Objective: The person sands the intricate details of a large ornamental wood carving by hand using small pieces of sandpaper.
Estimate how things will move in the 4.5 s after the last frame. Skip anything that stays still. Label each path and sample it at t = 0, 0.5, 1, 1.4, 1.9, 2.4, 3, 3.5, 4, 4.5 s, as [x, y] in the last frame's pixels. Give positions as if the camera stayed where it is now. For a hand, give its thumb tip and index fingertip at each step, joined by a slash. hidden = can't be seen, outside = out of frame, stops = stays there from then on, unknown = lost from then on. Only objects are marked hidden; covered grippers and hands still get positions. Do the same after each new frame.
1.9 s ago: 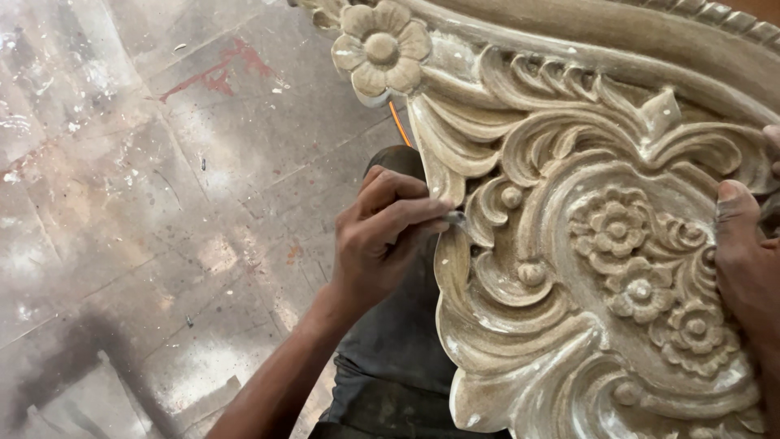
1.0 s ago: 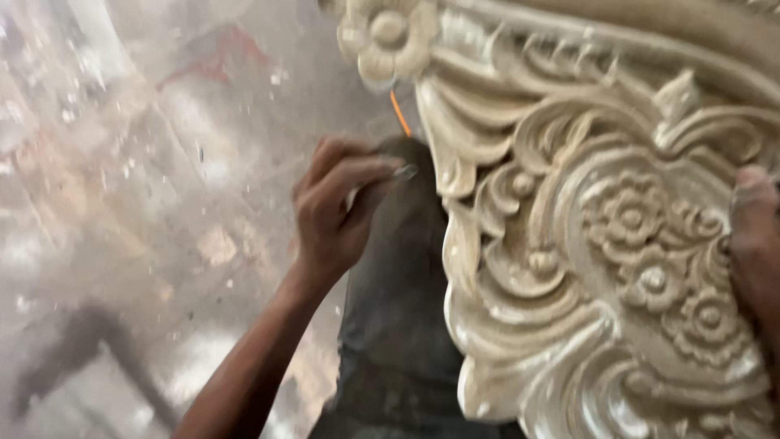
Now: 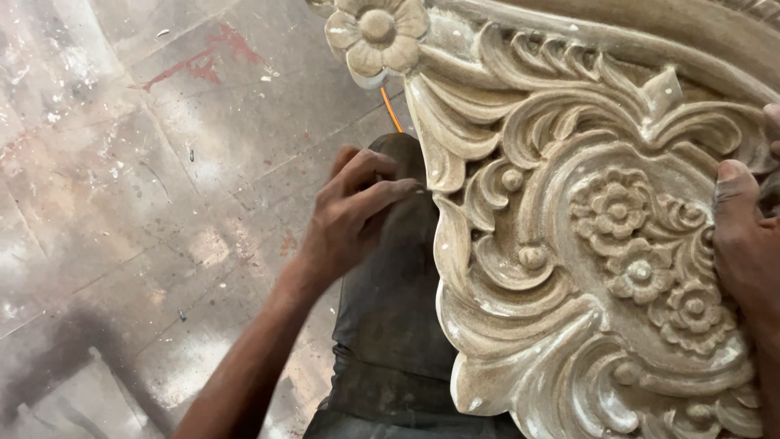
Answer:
small folded gray sandpaper: [420, 190] [419, 179] [439, 130] [461, 133] [469, 132] [479, 128] [517, 140] [505, 128] [510, 109] [525, 41]
left hand: [414, 193]/[417, 185] [408, 189]/[414, 174] [438, 131]/[440, 113] [464, 137]/[460, 126] [465, 132]/[453, 146] [472, 128]/[477, 129] [479, 132]/[491, 133] [505, 126]/[508, 112] [512, 102]/[519, 90] [527, 45]/[530, 26]
right hand: [726, 166]/[758, 133] [719, 165]/[758, 120] [716, 162]/[755, 125] [714, 171]/[755, 126] [715, 170]/[756, 126] [713, 170]/[754, 125] [714, 166]/[754, 130] [722, 164]/[763, 128] [715, 167]/[759, 124] [710, 175]/[750, 133]

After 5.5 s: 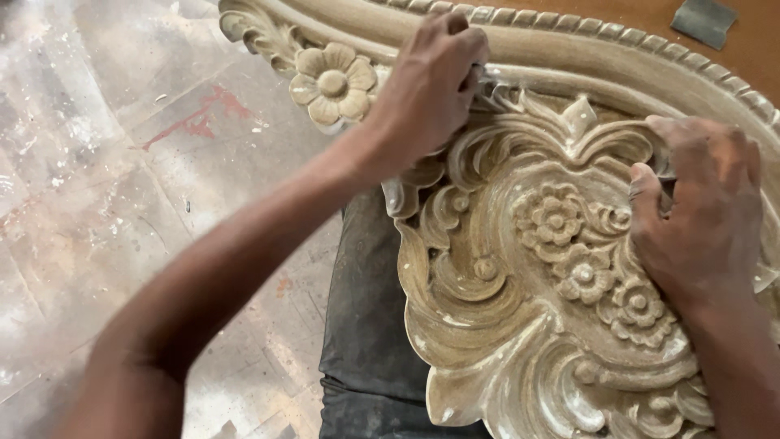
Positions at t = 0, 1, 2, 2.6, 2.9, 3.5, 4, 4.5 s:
small folded gray sandpaper: [480, 76] [477, 89] [446, 43] [451, 73] [445, 82] [448, 56] [498, 91] [505, 89]
left hand: [467, 68]/[475, 70] [449, 72]/[467, 66] [448, 38]/[449, 42] [457, 66]/[453, 70] [440, 70]/[445, 73] [427, 43]/[435, 47] [491, 77]/[503, 79] [473, 77]/[492, 84]
right hand: [642, 174]/[665, 132] [652, 187]/[661, 132] [640, 187]/[657, 135] [646, 182]/[660, 129] [641, 184]/[657, 130] [645, 181]/[660, 130] [638, 190]/[654, 140] [642, 184]/[656, 137]

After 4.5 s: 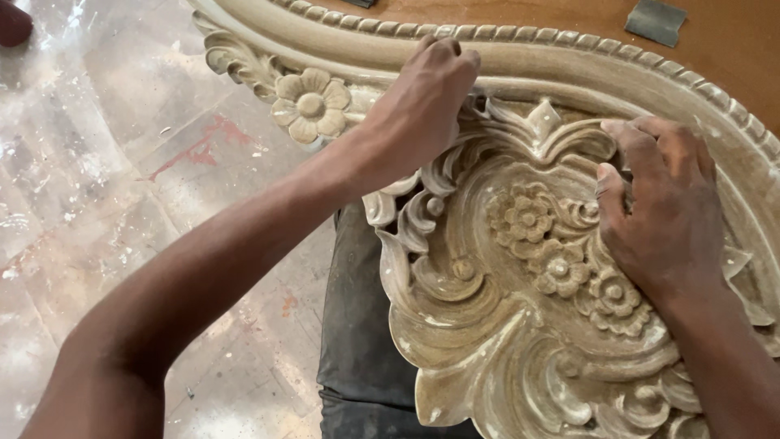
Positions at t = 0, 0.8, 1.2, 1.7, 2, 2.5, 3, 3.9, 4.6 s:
left hand: [441, 90]/[460, 95] [442, 84]/[456, 94] [449, 87]/[466, 82] [452, 93]/[477, 62] [457, 89]/[478, 71] [459, 94]/[503, 45] [462, 93]/[500, 65] [505, 95]/[538, 81] [479, 97]/[523, 75]

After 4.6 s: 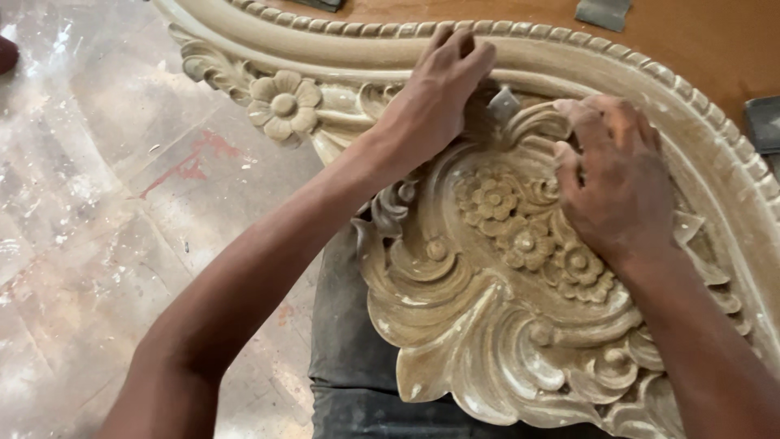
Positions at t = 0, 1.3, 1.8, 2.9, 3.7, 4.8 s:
small folded gray sandpaper: hidden [538, 58] [616, 125] [566, 90] [563, 99] [650, 71]
left hand: [452, 84]/[492, 61] [544, 60]/[541, 53] [564, 82]/[572, 77] [473, 16]/[472, 7] [477, 19]/[481, 6] [490, 17]/[488, 10]
right hand: [565, 154]/[569, 110] [580, 134]/[600, 109] [650, 103]/[642, 103] [549, 97]/[565, 88] [555, 104]/[568, 99] [625, 75]/[628, 76]

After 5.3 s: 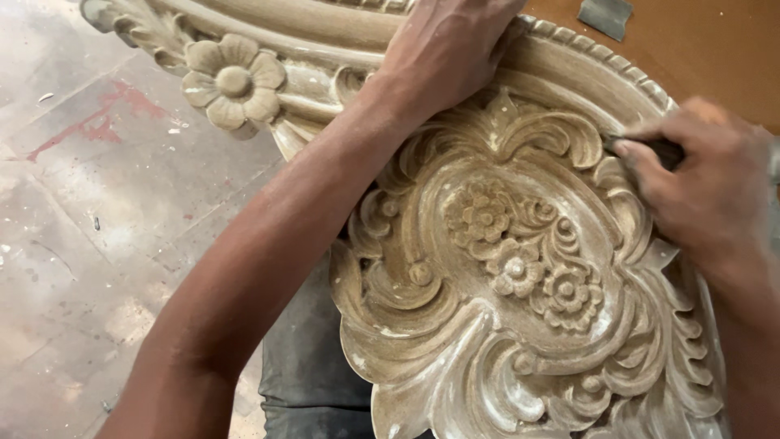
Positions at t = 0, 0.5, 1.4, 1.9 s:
small folded gray sandpaper: [643, 148] [607, 114] [636, 151] [703, 168]
left hand: [503, 25]/outside [512, 25]/[513, 5] [493, 32]/[501, 18] [509, 33]/[508, 23]
right hand: [623, 145]/[631, 137] [596, 109]/[598, 110] [625, 146]/[630, 143] [686, 170]/[691, 168]

